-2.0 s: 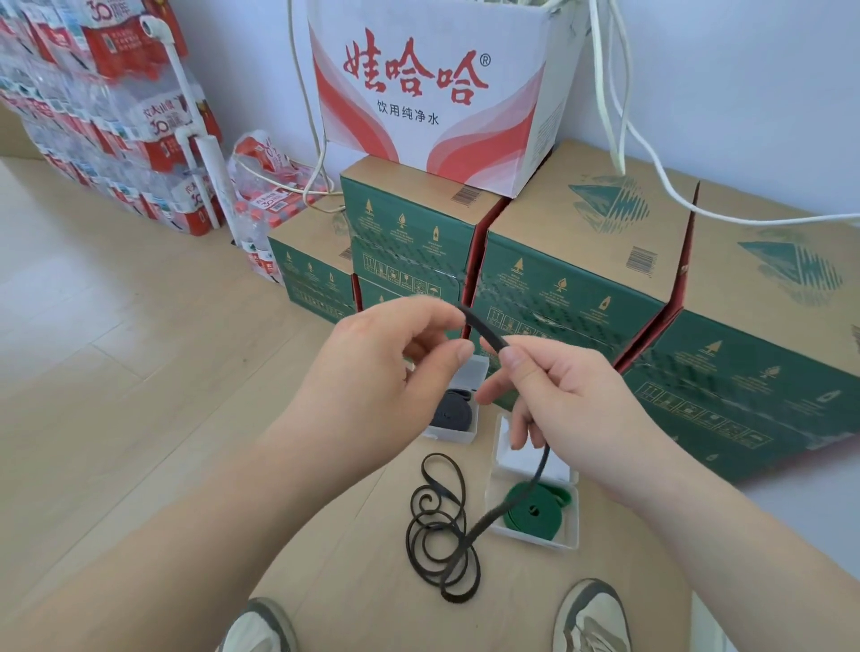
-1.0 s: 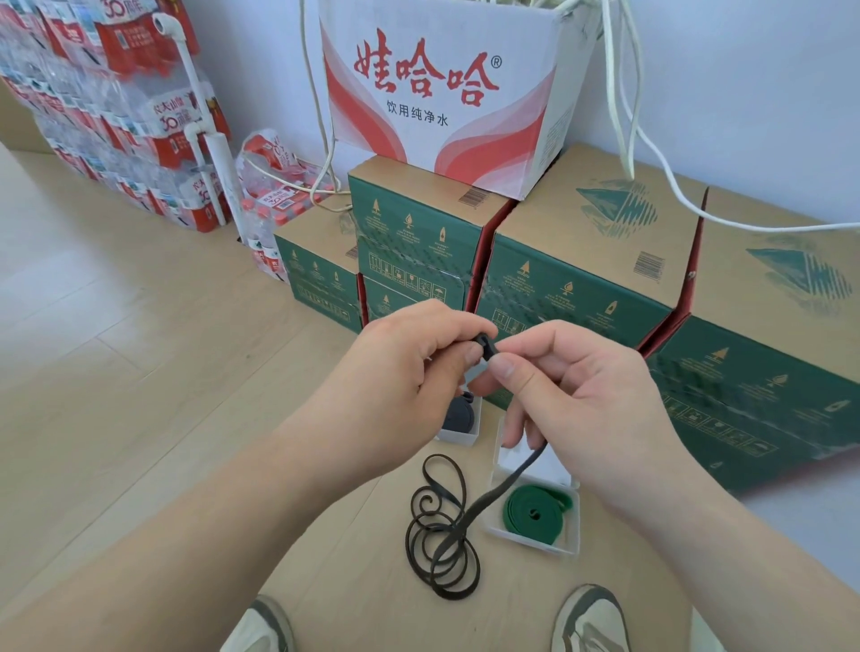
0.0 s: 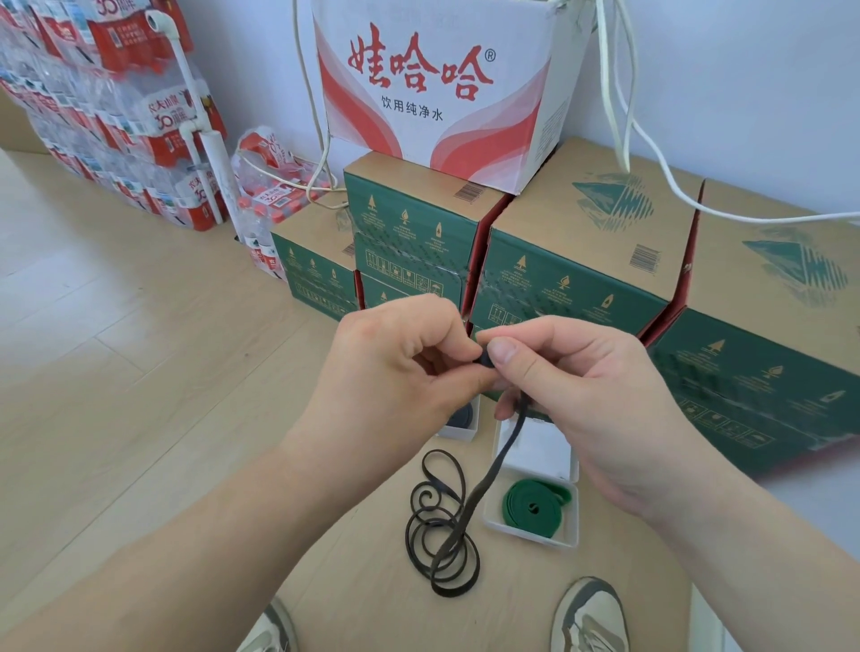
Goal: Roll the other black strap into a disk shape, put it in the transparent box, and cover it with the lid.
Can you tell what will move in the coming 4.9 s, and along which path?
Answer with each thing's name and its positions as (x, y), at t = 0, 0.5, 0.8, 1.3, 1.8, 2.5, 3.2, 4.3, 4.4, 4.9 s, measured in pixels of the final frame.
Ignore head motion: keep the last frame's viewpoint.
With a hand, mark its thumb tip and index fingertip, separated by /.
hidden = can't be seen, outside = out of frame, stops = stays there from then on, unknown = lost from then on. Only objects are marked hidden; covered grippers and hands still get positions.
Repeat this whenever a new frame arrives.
long black strap: (485, 359) (500, 338) (489, 310) (505, 334) (491, 312) (495, 333) (502, 319) (485, 352) (486, 336) (488, 345)
left hand: (493, 364)/(455, 366) (478, 336)/(502, 300) (461, 315)/(475, 290) (485, 342)/(487, 336) (469, 320)/(465, 303) (472, 334)/(494, 293) (487, 331)/(476, 337) (480, 364)/(499, 305) (479, 354)/(487, 312) (495, 366)/(497, 310)
right hand: (498, 354)/(482, 346) (515, 335)/(507, 333) (510, 339)/(496, 326) (518, 336)/(508, 325) (508, 337)/(504, 317) (509, 334)/(501, 312) (516, 339)/(516, 325) (507, 357)/(491, 351) (504, 350)/(503, 330) (516, 353)/(503, 347)

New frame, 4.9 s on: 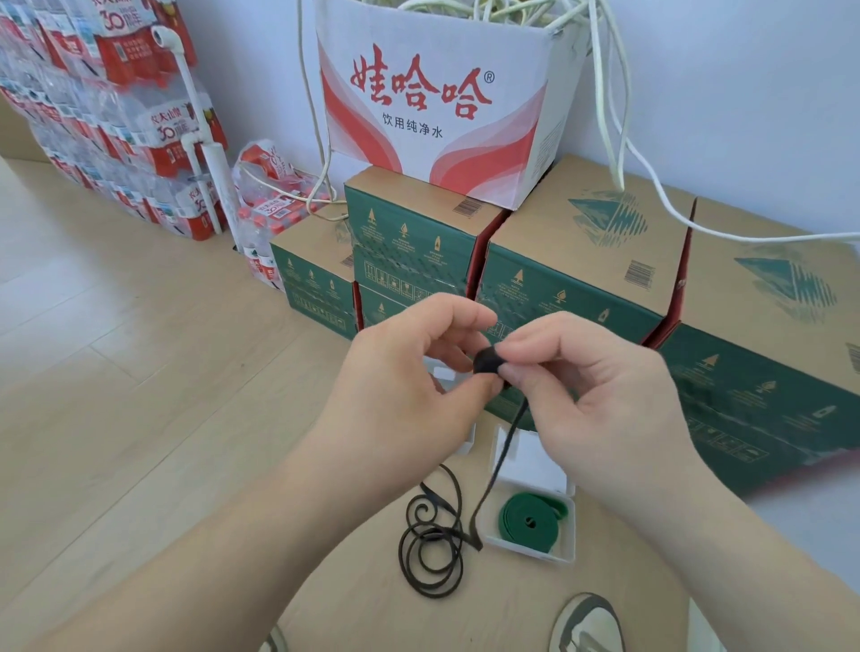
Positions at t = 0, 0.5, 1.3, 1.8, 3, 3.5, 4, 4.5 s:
long black strap: (488, 360) (504, 334) (501, 351) (499, 324) (490, 322) (505, 358) (495, 332) (500, 372)
left hand: (494, 380)/(497, 325) (493, 355)/(489, 318) (500, 372)/(479, 347) (484, 343)/(480, 309) (469, 338)/(471, 304) (487, 353)/(478, 324) (466, 337)/(478, 308) (476, 373)/(498, 334)
right hand: (515, 368)/(502, 362) (524, 350)/(526, 328) (523, 359)/(518, 341) (515, 351)/(524, 319) (519, 344)/(531, 314) (535, 351)/(517, 342) (515, 352)/(525, 315) (521, 353)/(488, 343)

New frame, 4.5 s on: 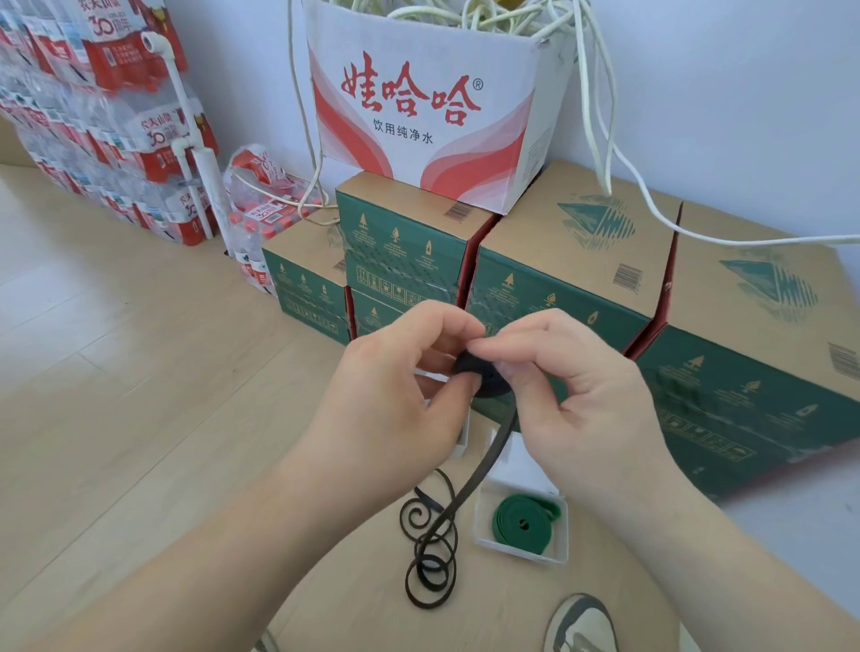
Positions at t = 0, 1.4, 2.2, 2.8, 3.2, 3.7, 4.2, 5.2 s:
long black strap: (486, 375) (497, 373) (501, 379) (494, 369) (476, 325) (484, 352) (483, 345) (482, 358)
left hand: (464, 377)/(484, 338) (472, 364)/(486, 331) (478, 367)/(494, 318) (467, 361)/(484, 320) (443, 328)/(438, 309) (452, 343)/(450, 317) (456, 342)/(461, 305) (443, 342)/(467, 309)
right hand: (508, 356)/(474, 347) (522, 349)/(487, 337) (514, 348)/(489, 335) (530, 349)/(492, 343) (506, 349)/(511, 299) (515, 345)/(516, 305) (517, 350)/(500, 322) (507, 349)/(512, 320)

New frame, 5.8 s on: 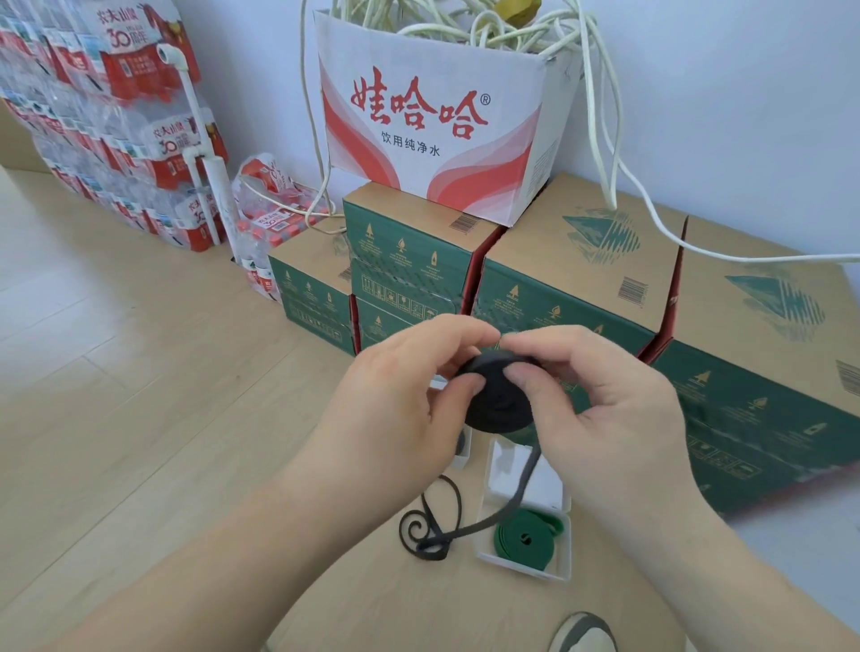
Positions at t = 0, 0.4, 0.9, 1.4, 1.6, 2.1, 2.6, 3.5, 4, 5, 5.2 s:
long black strap: (497, 394) (500, 357) (487, 382) (499, 372) (494, 379) (504, 388) (500, 364) (500, 385) (484, 368) (494, 402) (489, 367)
left hand: (468, 373)/(495, 338) (461, 356)/(467, 344) (462, 370)/(493, 348) (475, 371)/(484, 351) (464, 363)/(479, 349) (477, 370)/(496, 346) (461, 365)/(470, 329) (477, 361)/(492, 329) (443, 342)/(467, 320) (474, 376)/(495, 343) (452, 346)/(468, 311)
right hand: (522, 368)/(505, 345) (526, 356)/(533, 325) (511, 376)/(505, 348) (532, 364)/(505, 342) (519, 369)/(504, 342) (533, 364)/(501, 359) (545, 352)/(520, 325) (530, 363)/(510, 354) (521, 361)/(514, 327) (533, 368)/(497, 350) (528, 355)/(529, 325)

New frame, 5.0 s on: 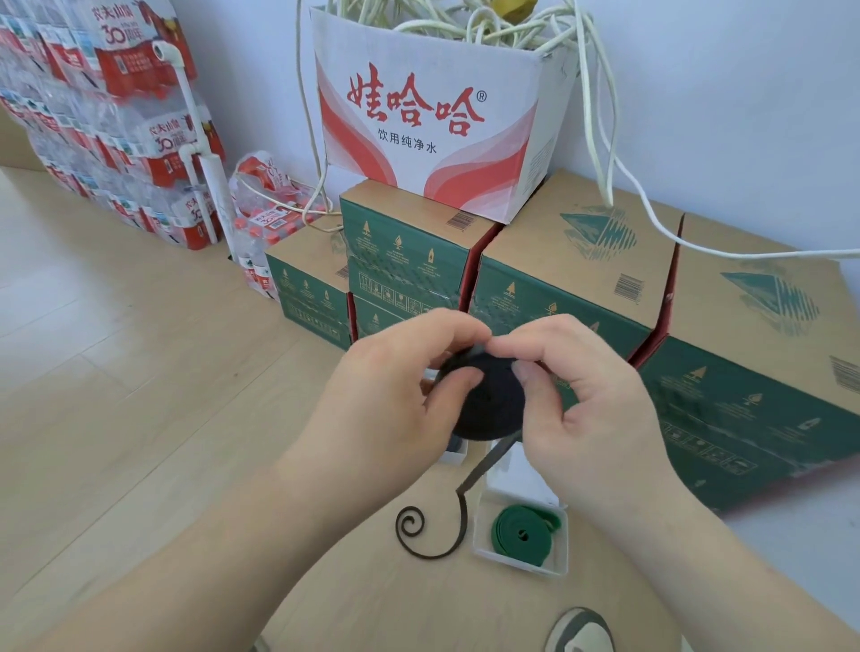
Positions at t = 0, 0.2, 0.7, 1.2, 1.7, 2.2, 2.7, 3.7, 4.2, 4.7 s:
long black strap: (489, 397) (484, 362) (484, 389) (485, 380) (480, 352) (493, 389) (496, 373) (484, 353) (490, 390) (473, 364)
left hand: (469, 371)/(490, 338) (446, 342)/(463, 306) (462, 367)/(482, 328) (449, 362)/(467, 326) (425, 339)/(442, 311) (472, 366)/(500, 339) (454, 349)/(454, 337) (446, 336)/(455, 303) (470, 365)/(477, 344) (442, 330)/(450, 306)
right hand: (528, 363)/(492, 345) (523, 351)/(523, 320) (517, 372)/(493, 357) (522, 359)/(498, 337) (521, 351)/(526, 317) (528, 360)/(501, 343) (528, 355)/(517, 331) (526, 348)/(529, 301) (518, 362)/(515, 342) (511, 361)/(515, 315)

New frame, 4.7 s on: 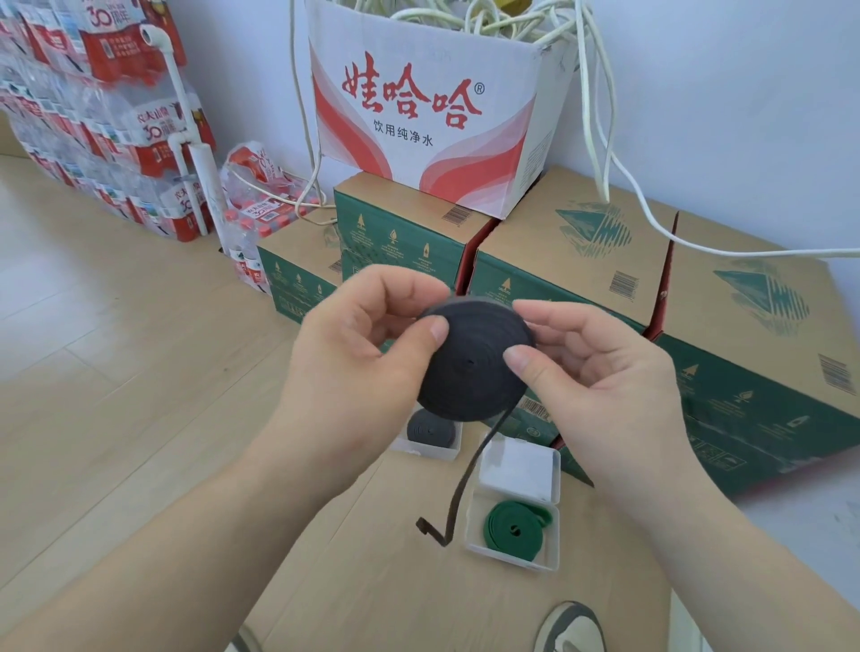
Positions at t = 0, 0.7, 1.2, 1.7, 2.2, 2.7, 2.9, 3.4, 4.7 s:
long black strap: (470, 360) (476, 361) (481, 360) (484, 389) (487, 384) (484, 381) (477, 377) (494, 395) (505, 392)
left hand: (439, 326)/(448, 301) (441, 333)/(456, 296) (446, 334)/(457, 306) (461, 363)/(487, 330) (467, 361)/(481, 325) (458, 346)/(472, 325) (443, 332)/(455, 322) (464, 354)/(473, 336) (485, 365)/(500, 342)
right hand: (508, 357)/(513, 311) (521, 348)/(526, 311) (522, 344)/(527, 310) (516, 357)/(497, 334) (522, 357)/(501, 335) (523, 350)/(503, 321) (521, 346)/(524, 321) (528, 356)/(504, 341) (530, 353)/(516, 346)

